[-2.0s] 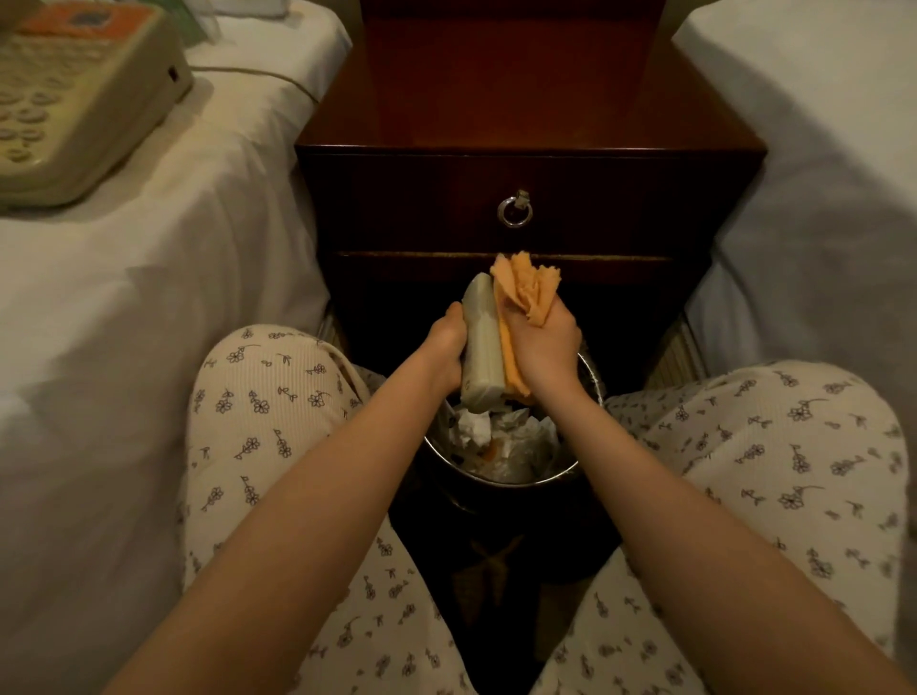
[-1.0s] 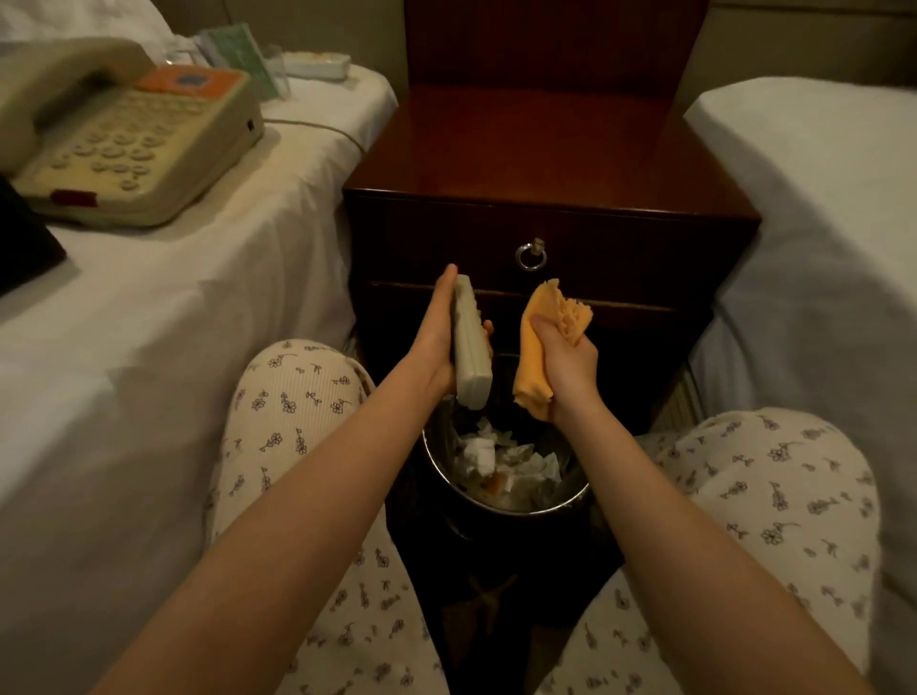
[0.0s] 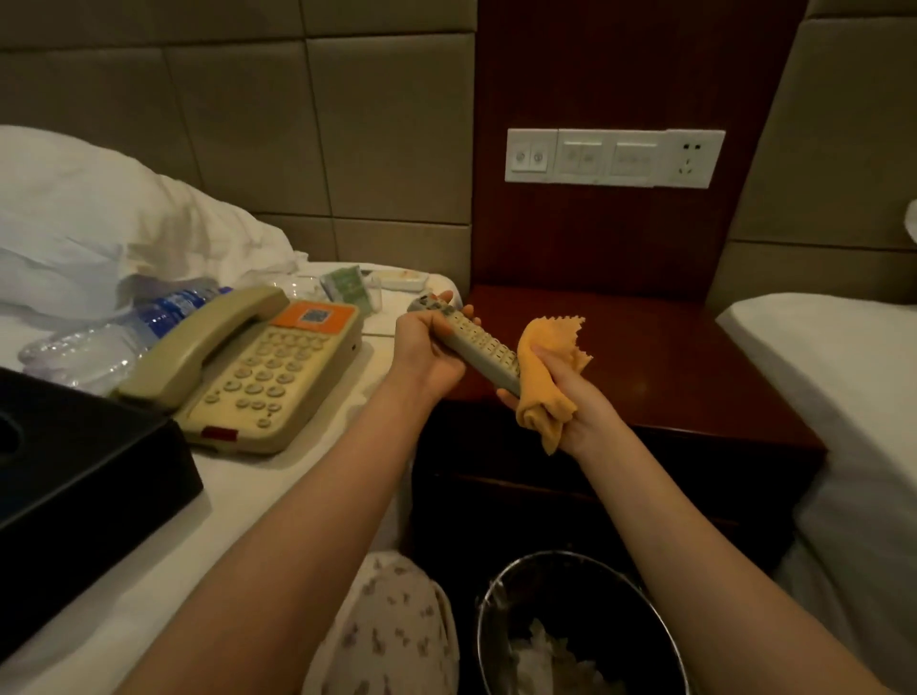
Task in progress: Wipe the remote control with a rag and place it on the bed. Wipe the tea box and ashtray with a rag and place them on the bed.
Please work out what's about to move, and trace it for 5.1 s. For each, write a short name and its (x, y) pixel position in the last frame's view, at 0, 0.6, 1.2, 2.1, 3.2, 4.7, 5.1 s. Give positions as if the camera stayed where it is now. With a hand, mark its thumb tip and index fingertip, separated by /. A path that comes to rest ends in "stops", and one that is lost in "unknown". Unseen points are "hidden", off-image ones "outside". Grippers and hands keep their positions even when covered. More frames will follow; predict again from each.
gray remote control: (473, 344) (403, 261) (370, 289) stops
orange rag: (546, 375) (456, 269) (409, 283) (520, 298) (637, 559) (615, 543) (629, 558)
clear tea box with green packets: (350, 291) (350, 291) (353, 295) (455, 302) (580, 555) (588, 572) (576, 550)
left hand: (450, 337)/(457, 305) (369, 243)/(371, 247) (375, 277)/(355, 277) (467, 306)/(449, 295) (592, 573)/(588, 526) (621, 601)/(586, 528) (605, 554)/(555, 509)
right hand: (523, 345)/(521, 363) (440, 248)/(455, 262) (393, 266)/(406, 277) (500, 272)/(515, 288) (614, 519)/(617, 540) (599, 513)/(595, 509) (614, 523)/(626, 529)

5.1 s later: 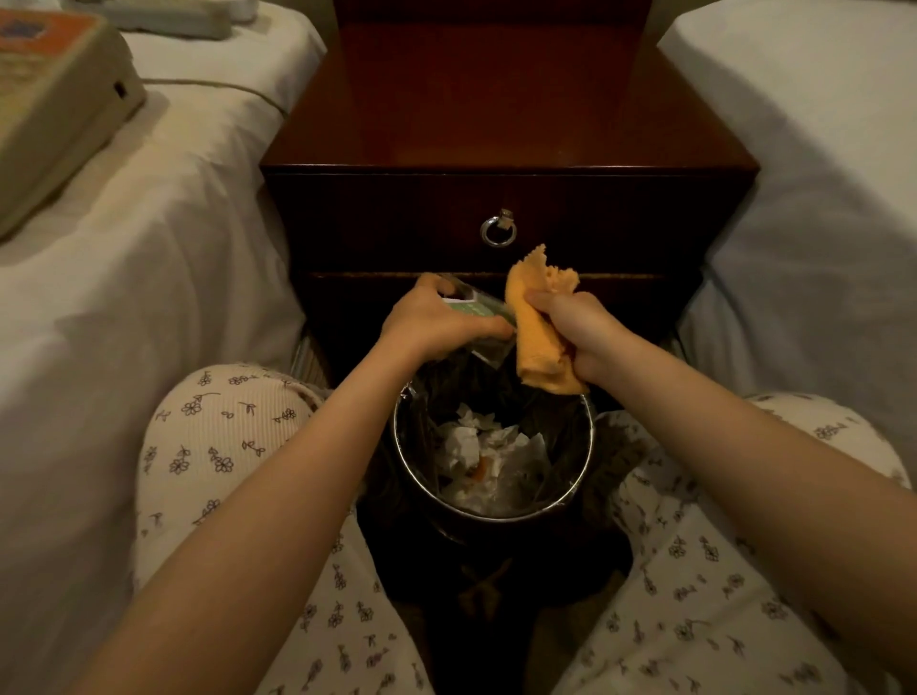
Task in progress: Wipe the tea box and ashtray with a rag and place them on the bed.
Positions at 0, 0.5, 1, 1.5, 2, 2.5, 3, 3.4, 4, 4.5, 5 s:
orange rag: (539, 324) (563, 304) (521, 296) (576, 309) (505, 338) (508, 396) (537, 349) (532, 380) (506, 354) (437, 198) (268, 28)
clear tea box with green packets: (480, 322) (507, 344) (503, 380) (497, 348) (475, 338) (502, 319) (493, 326) (484, 353) (438, 342) (370, 177) outside
left hand: (510, 320)/(458, 288) (497, 298)/(499, 325) (489, 347)/(482, 366) (467, 358)/(477, 352) (449, 354)/(448, 370) (462, 324)/(480, 327) (455, 328)/(473, 312) (470, 330)/(473, 346) (405, 285)/(442, 298) (324, 37)/(299, 95) outside
right hand: (522, 290)/(537, 298) (547, 278)/(560, 292) (514, 277)/(514, 285) (602, 268)/(591, 280) (505, 299)/(511, 290) (491, 337)/(475, 350) (518, 306)/(500, 315) (493, 325)/(487, 347) (456, 289)/(438, 327) (367, 114)/(386, 148) outside

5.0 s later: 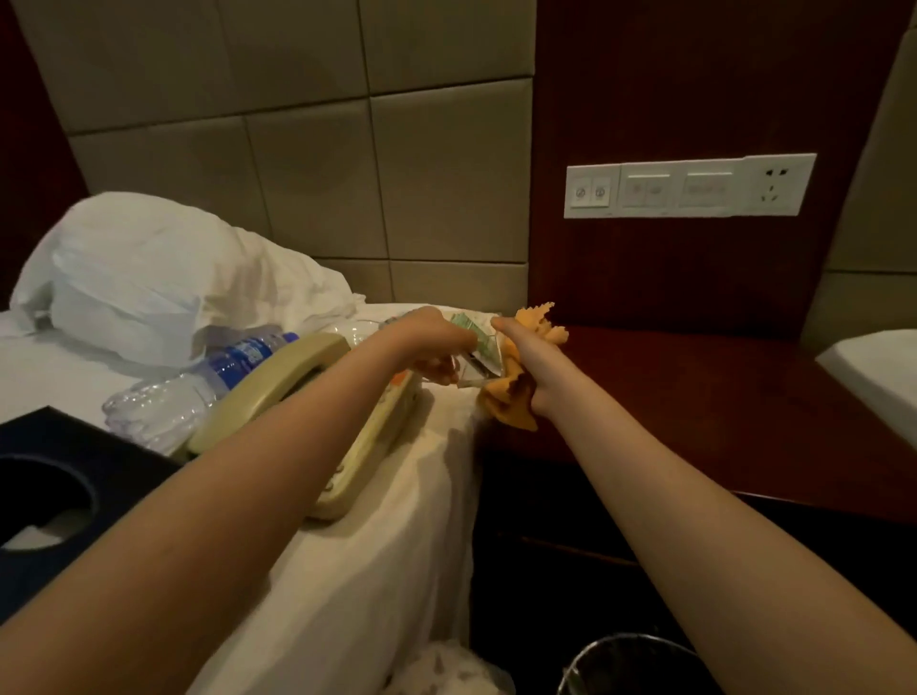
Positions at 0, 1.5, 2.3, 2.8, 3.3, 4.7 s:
orange rag: (519, 373) (457, 341) (558, 300) (715, 404) (748, 591) outside
clear tea box with green packets: (477, 350) (414, 338) stops
clear glass ashtray: (350, 332) hidden (518, 259) (665, 354) (673, 570) (677, 676)
left hand: (474, 346)/(462, 356) (371, 327)/(371, 319) (500, 254)/(506, 252) (659, 368)/(621, 270) (613, 488)/(669, 517) (635, 591)/(689, 643)
right hand: (472, 312)/(497, 340) (445, 324)/(446, 332) (536, 241)/(535, 272) (678, 374)/(679, 383) (699, 536)/(701, 561) outside/(648, 677)

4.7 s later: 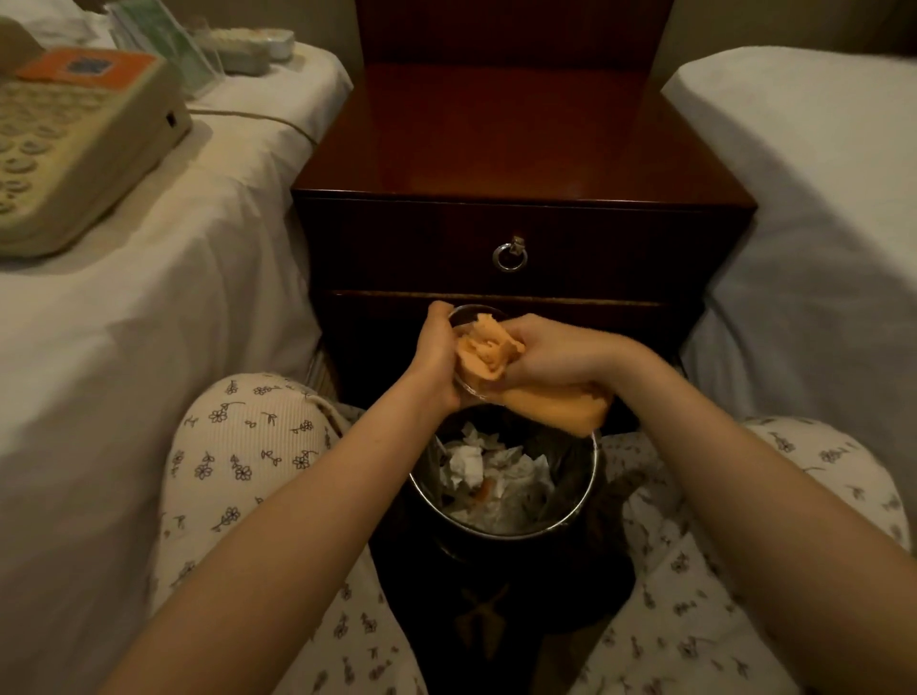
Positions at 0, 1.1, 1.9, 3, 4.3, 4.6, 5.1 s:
orange rag: (519, 380) (509, 283) (488, 310) (564, 303) (499, 324) (478, 335) (482, 334)
clear glass ashtray: (480, 353) (492, 333) (489, 365) (507, 313) (485, 359) (479, 374) (475, 325)
left hand: (459, 306)/(499, 334) (450, 296)/(497, 339) (473, 336)/(492, 328) (480, 310)/(494, 301) (483, 331)/(505, 332) (462, 328)/(492, 332) (454, 314)/(470, 317)
right hand: (478, 385)/(462, 365) (489, 325)/(488, 305) (501, 329)/(481, 297) (555, 278)/(558, 265) (495, 334)/(492, 329) (479, 359)/(478, 355) (488, 366)/(486, 340)

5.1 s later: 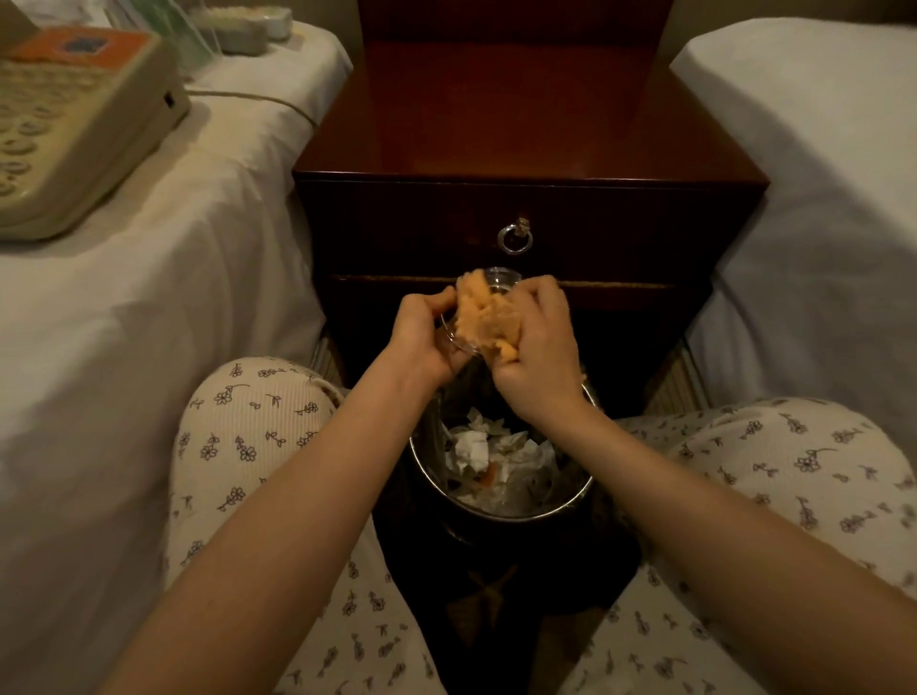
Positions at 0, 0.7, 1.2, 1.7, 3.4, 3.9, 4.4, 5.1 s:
orange rag: (487, 317) (555, 313) (512, 297) (532, 353) outside outside outside outside
clear glass ashtray: (480, 308) (502, 331) (494, 362) (486, 319) outside outside (68, 29) (68, 29)
left hand: (459, 298)/(475, 300) (473, 300)/(484, 302) (482, 315)/(496, 311) (470, 299)/(475, 299) outside outside outside outside
right hand: (494, 349)/(491, 323) (557, 307)/(545, 302) (502, 307)/(498, 294) (528, 314)/(524, 316) outside outside outside outside

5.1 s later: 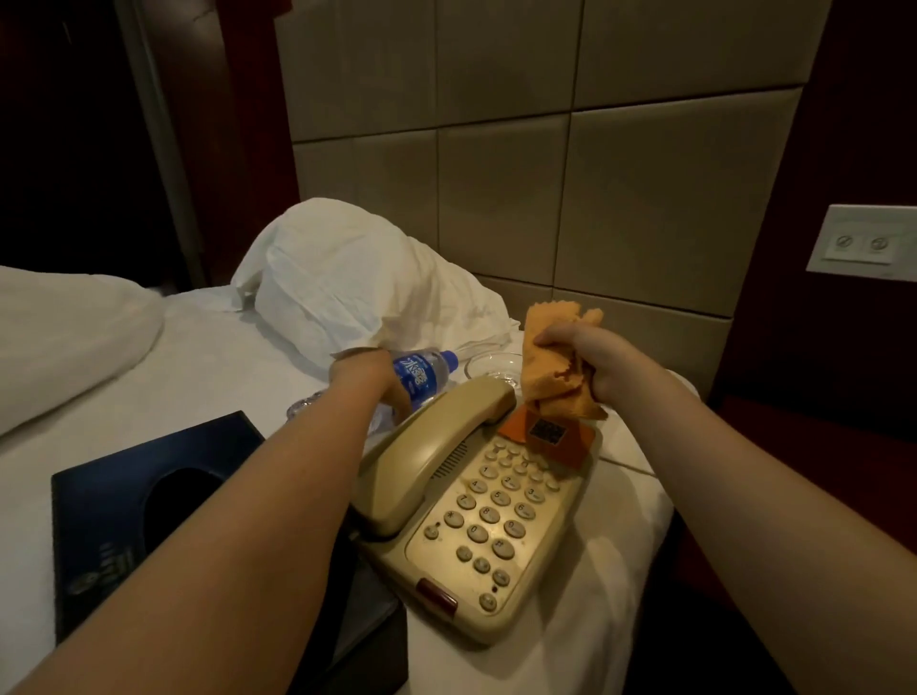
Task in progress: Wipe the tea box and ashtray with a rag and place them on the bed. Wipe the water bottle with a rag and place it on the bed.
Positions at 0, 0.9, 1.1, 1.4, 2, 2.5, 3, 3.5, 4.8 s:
orange rag: (557, 363) (835, 429) outside outside outside outside outside outside outside
water bottle with blue label: (381, 391) (799, 450) outside outside outside outside outside outside outside
left hand: (412, 425)/(388, 371) (817, 430)/(758, 390) outside/(883, 522) outside outside outside outside outside outside
right hand: (527, 340)/(550, 343) (866, 337)/(822, 357) outside outside outside outside outside outside outside

